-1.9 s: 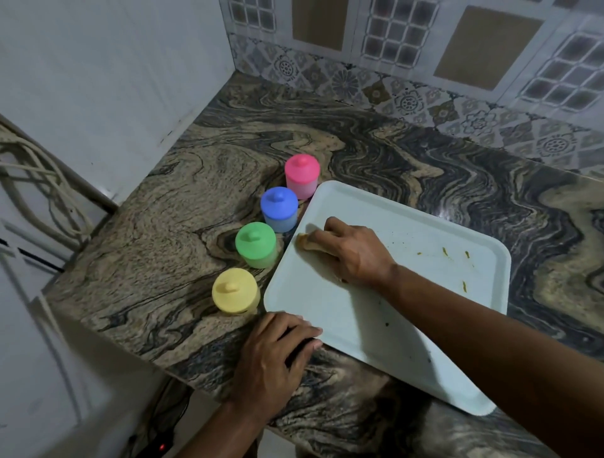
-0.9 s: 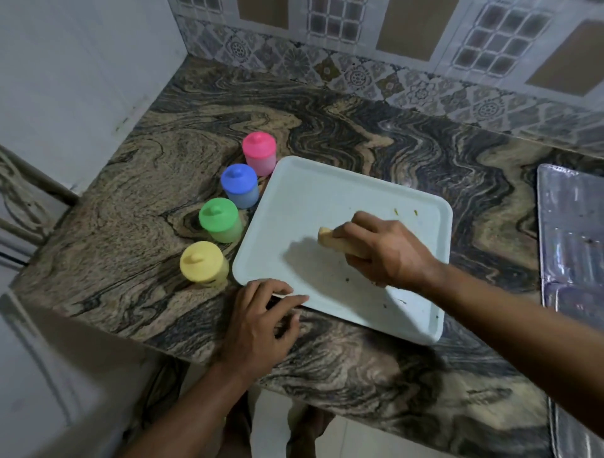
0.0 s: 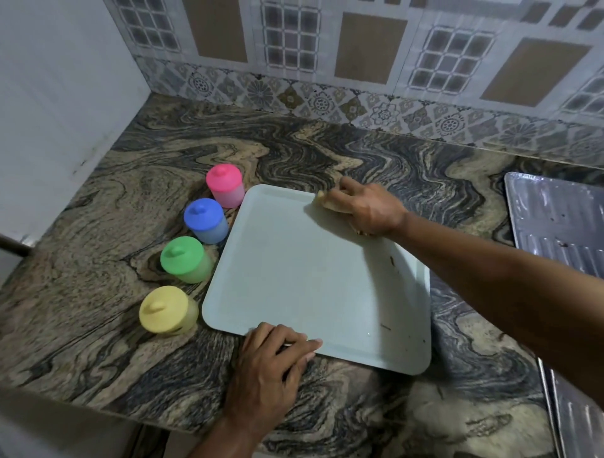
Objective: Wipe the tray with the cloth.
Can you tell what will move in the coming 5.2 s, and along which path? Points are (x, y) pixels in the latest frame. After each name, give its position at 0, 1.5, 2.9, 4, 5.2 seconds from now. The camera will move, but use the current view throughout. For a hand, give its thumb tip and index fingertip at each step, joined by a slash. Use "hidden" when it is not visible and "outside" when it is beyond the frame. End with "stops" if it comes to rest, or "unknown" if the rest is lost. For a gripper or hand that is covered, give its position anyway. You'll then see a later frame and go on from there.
yellow cloth: (328, 202) (371, 213) (274, 198) (239, 233) (227, 279)
left hand: (308, 357)/(319, 339) (341, 357)/(348, 342) (287, 345)/(292, 336) (264, 362)/(275, 348) (255, 365)/(260, 341)
right hand: (346, 211)/(330, 195) (379, 222)/(374, 206) (280, 203)/(279, 177) (250, 221)/(256, 215) (243, 260)/(248, 247)

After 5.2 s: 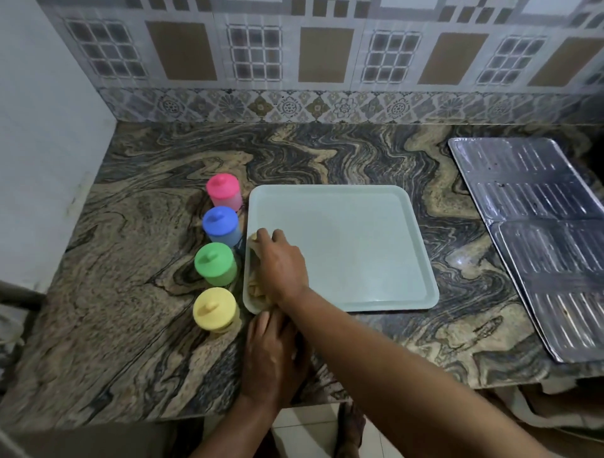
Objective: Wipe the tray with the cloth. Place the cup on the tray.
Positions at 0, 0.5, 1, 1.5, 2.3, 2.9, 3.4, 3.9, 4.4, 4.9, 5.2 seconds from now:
yellow cloth: (256, 274) (407, 271) (250, 274) (342, 276) (461, 273) (476, 280) (488, 278) stops
yellow lidded cup: (216, 310) (216, 310) (216, 310) (216, 310) (216, 310) (216, 310) (216, 310) (216, 312) (219, 281) (349, 198) (362, 194)
green lidded cup: (216, 263) (216, 263) (216, 263) (216, 263) (216, 263) (216, 263) (216, 263) (217, 266) (256, 245) (399, 198) (406, 196)
left hand: (301, 340)/(300, 318) (302, 337)/(306, 309) (300, 352)/(297, 329) (302, 351)/(308, 319) (303, 349)/(302, 321) (312, 359)/(303, 333) (246, 344)/(204, 327) (242, 321)/(203, 292) (241, 294)/(208, 263) (361, 213)/(348, 184) (369, 206)/(361, 181)
right hand: (265, 254)/(267, 242) (413, 262)/(419, 248) (249, 264)/(258, 250) (343, 279)/(347, 259) (460, 279)/(466, 258) (474, 273)/(482, 252) (360, 283)/(358, 259) (231, 281)/(216, 246) (256, 266)/(260, 233) (393, 213)/(406, 190) (400, 210)/(413, 189)

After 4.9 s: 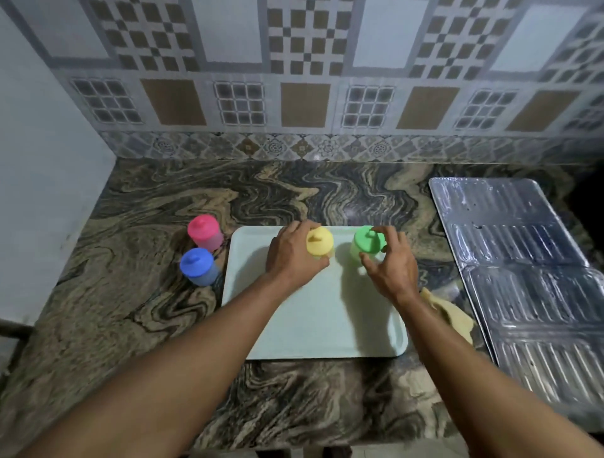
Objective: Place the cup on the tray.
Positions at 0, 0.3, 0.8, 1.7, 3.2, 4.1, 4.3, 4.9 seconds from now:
pale green plastic tray: (316, 291) (316, 291) (316, 291) (316, 291) (310, 292) (305, 215) (304, 213) (308, 220)
yellow lidded cup: (319, 243) (332, 238) (320, 175) stops
green lidded cup: (368, 243) (374, 241) (357, 178) stops
blue lidded cup: (199, 266) (199, 266) (199, 266) (199, 263) (249, 175) stops
pink lidded cup: (205, 232) (205, 232) (205, 232) (213, 225) (285, 176) stops
left hand: (328, 258)/(318, 230) (339, 250)/(333, 225) (299, 254)/(284, 223) (208, 277)/(192, 247) (228, 323)/(222, 312) (232, 240)/(227, 235) (232, 237)/(228, 232) (305, 261)/(310, 252)
right hand: (361, 257)/(375, 235) (370, 254)/(383, 233) (345, 232)/(367, 205) (203, 236)/(211, 209) (396, 318)/(399, 305) (379, 236)/(378, 229) (375, 235)/(376, 226) (439, 261)/(439, 258)

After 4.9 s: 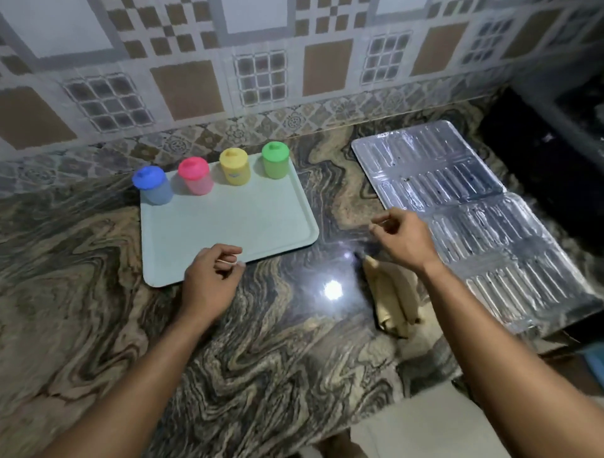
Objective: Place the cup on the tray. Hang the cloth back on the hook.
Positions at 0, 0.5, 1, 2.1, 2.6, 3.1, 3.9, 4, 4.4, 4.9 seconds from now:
yellow cloth: (393, 295) (399, 307) (371, 331) outside outside outside outside outside outside outside
left hand: (238, 267)/(241, 255) (362, 273)/(382, 260) (338, 300)/(349, 290) (49, 328)/(41, 321) outside outside outside/(15, 312) outside/(31, 337) outside outside
right hand: (374, 228)/(373, 225) (398, 288)/(397, 280) (364, 329)/(381, 313) (162, 261)/(165, 269) (124, 286)/(122, 325) (83, 234)/(91, 239) outside outside (121, 228)/(88, 202) outside

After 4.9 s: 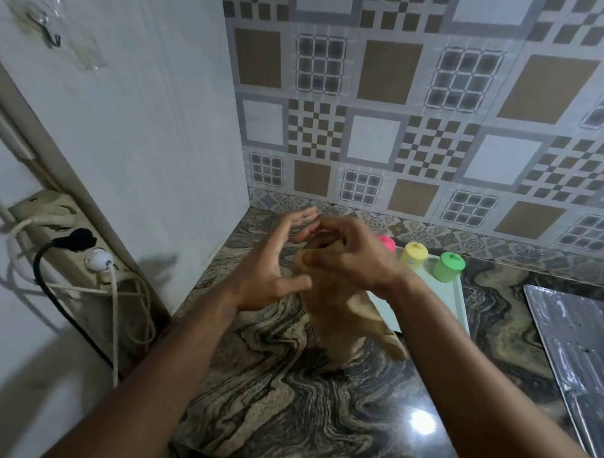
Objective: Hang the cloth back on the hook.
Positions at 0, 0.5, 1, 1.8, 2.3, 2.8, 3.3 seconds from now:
yellow cloth: (342, 310) (302, 266) (230, 238) (152, 160) (108, 122) (111, 107) (110, 119)
left hand: (318, 283)/(316, 214) (344, 234)/(337, 228) (186, 224)/(169, 201) (116, 115)/(101, 110) (37, 46)/(27, 20) (29, 31)/(19, 8) (106, 90)/(48, 27)
right hand: (309, 255)/(303, 240) (344, 234)/(332, 220) (272, 197)/(278, 215) (139, 94)/(136, 84) (101, 57)/(91, 39) (80, 38)/(69, 32) (102, 73)/(87, 72)

